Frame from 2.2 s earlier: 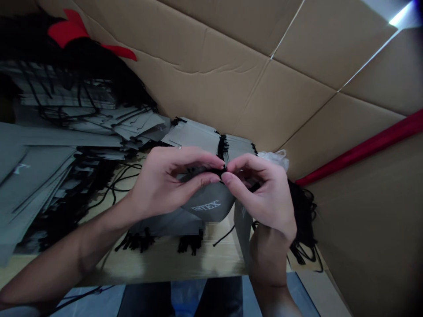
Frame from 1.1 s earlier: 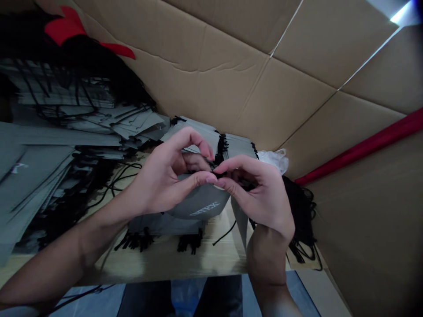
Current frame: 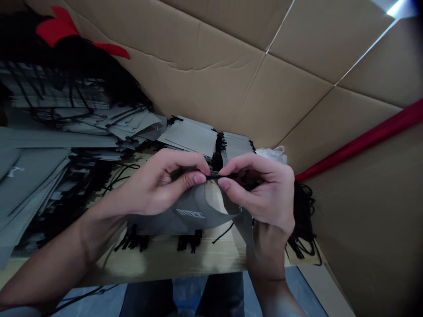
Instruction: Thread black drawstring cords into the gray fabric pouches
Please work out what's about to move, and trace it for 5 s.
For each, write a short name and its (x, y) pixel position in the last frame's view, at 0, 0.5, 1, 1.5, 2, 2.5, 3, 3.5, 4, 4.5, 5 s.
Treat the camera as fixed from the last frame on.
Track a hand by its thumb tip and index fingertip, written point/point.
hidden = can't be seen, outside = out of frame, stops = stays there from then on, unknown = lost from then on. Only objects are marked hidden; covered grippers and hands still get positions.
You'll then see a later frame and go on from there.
gray INTEX drawstring pouch: (185, 214) (187, 217) (185, 206) (175, 219) (176, 221) (168, 229) (169, 232) (156, 237) (184, 222) (197, 213) (200, 219)
gray INTEX drawstring pouch: (242, 220) (243, 215) (237, 219) (235, 218) (231, 222) (219, 217) (224, 218) (225, 222) (231, 213) (236, 224) (237, 228)
left hand: (209, 176)/(205, 187) (217, 176)/(216, 182) (205, 173)/(200, 185) (197, 170)/(191, 184) (200, 172)/(198, 187) (199, 177)/(187, 197) (201, 180)/(194, 199) (204, 169)/(203, 181) (206, 167)/(204, 179) (198, 176)/(210, 180) unknown
right hand: (216, 180)/(219, 179) (215, 181)/(223, 173) (217, 175)/(224, 181) (214, 177)/(217, 169) (197, 191)/(205, 179) (198, 191)/(206, 184) (202, 191)/(212, 187) (218, 185)/(220, 168) (214, 173)/(211, 171) (218, 179)/(214, 180) (212, 185)/(207, 187)

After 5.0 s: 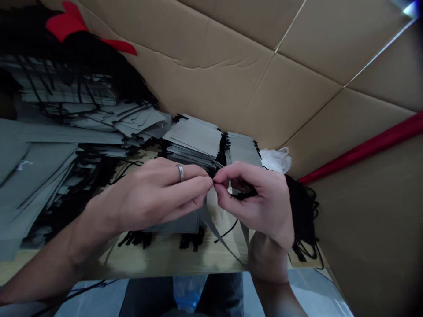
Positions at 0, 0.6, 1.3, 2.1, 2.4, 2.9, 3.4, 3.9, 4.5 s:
gray INTEX drawstring pouch: (206, 218) (197, 226) (198, 218) (196, 211) (199, 211) (198, 211) (189, 224) (189, 230) (179, 222)
gray INTEX drawstring pouch: (244, 229) (234, 206) (247, 227) (242, 220) (244, 218) (237, 216) (234, 195) (230, 192) (229, 196)
right hand: (218, 184)/(214, 187) (229, 173)/(231, 165) (216, 192)/(220, 193) (214, 186)/(220, 181) (214, 185)/(221, 183) (216, 178)/(219, 182) (269, 187)/(236, 146) (251, 180)/(246, 154) (213, 178)/(218, 170)

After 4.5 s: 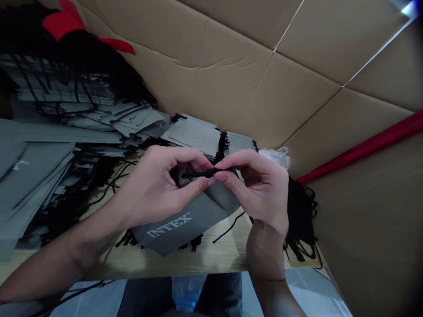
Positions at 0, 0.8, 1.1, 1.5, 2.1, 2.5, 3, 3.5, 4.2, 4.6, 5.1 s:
gray INTEX drawstring pouch: (176, 222) (175, 215) (171, 218) (172, 218) (172, 220) (172, 221) (173, 218) (176, 222) (189, 215) (195, 213) (200, 225)
gray INTEX drawstring pouch: (226, 195) (233, 193) (230, 197) (230, 197) (228, 195) (227, 196) (226, 204) (223, 201) (234, 196) (241, 200) (253, 240)
left hand: (212, 178)/(212, 177) (207, 163)/(209, 163) (209, 165)/(214, 165) (210, 168)/(221, 165) (213, 170)/(222, 166) (211, 170)/(220, 165) (216, 175)/(213, 170) (208, 173)/(210, 185) (213, 177)/(216, 171) (211, 163)/(211, 171) (193, 217)/(191, 207)
right hand: (211, 177)/(215, 170) (229, 171)/(237, 161) (225, 172)/(229, 164) (224, 171)/(229, 163) (227, 169)/(232, 164) (225, 170)/(231, 164) (216, 173)/(220, 171) (206, 184)/(210, 176) (223, 171)/(224, 169) (230, 178)/(233, 177) (228, 182)/(229, 182)

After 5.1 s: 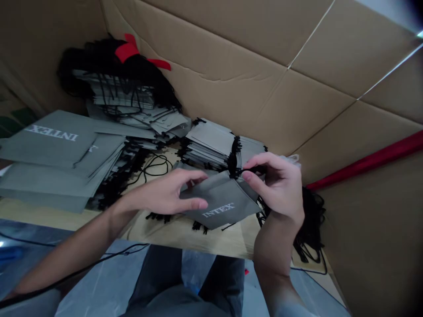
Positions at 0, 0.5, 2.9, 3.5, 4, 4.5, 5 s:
gray INTEX drawstring pouch: (217, 201) (201, 223) hidden hidden hidden hidden hidden
gray INTEX drawstring pouch: (257, 219) (263, 249) (269, 200) (229, 219) (239, 200) (232, 202) (232, 189)
gray drawstring pouch: hidden hidden (247, 167) (234, 169) (213, 172) (203, 195) (214, 176)
left hand: (211, 194)/(209, 190) (178, 213)/(184, 208) unknown
right hand: (240, 171)/(241, 170) (228, 212)/(238, 214) (259, 165)/(261, 165) (214, 190)/(216, 175) (232, 161)/(234, 166) (230, 165)/(234, 164) (234, 160)/(240, 162)

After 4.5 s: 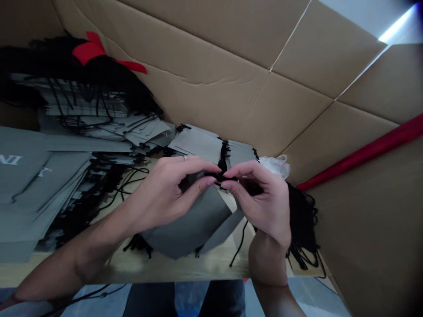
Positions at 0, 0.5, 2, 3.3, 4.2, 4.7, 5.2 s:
gray INTEX drawstring pouch: (225, 229) (222, 216) (222, 235) (222, 243) (223, 231) (221, 232) (220, 235)
gray drawstring pouch: (188, 225) (200, 200) (193, 228) (187, 220) (192, 215) (196, 208) (186, 226)
left hand: (212, 177)/(222, 176) (219, 172)/(220, 174) (210, 198)/(213, 203) (210, 189)/(210, 192) (216, 183)/(224, 179) (217, 184)/(219, 180) (221, 188)/(211, 170)
right hand: (219, 181)/(223, 181) (223, 177)/(230, 181) (222, 194)/(220, 197) (219, 190)/(222, 189) (225, 178)/(230, 177) (227, 178)/(235, 176) (219, 185)/(221, 185)

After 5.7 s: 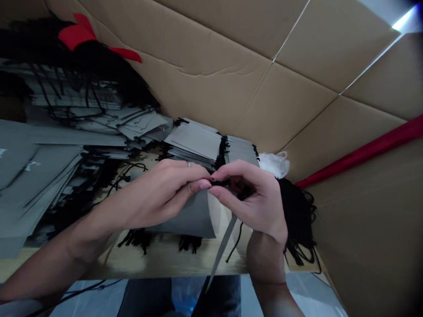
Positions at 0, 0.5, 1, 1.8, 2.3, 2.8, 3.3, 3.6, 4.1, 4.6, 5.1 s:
gray INTEX drawstring pouch: (223, 245) (220, 241) (225, 233) (216, 229) (222, 237) (218, 246) (225, 235) (216, 226) (219, 228) (216, 224) (221, 226)
gray drawstring pouch: (188, 217) (183, 215) (194, 211) (193, 208) (190, 223) (195, 213) (191, 204) (192, 200) (187, 216) (188, 209) (177, 218)
left hand: (209, 181)/(204, 195) (201, 180)/(188, 200) (211, 179)/(219, 174) (207, 175)/(217, 182) (209, 192)/(212, 190) unknown
right hand: (207, 192)/(212, 181) (212, 191)/(218, 191) (212, 184)/(223, 174) (223, 180)/(221, 182) (225, 186)/(221, 190) (219, 182)/(219, 181) (210, 194)/(222, 162) (211, 186)/(214, 189) (207, 191)/(212, 179) (211, 185)/(216, 174) (239, 186)/(243, 177)

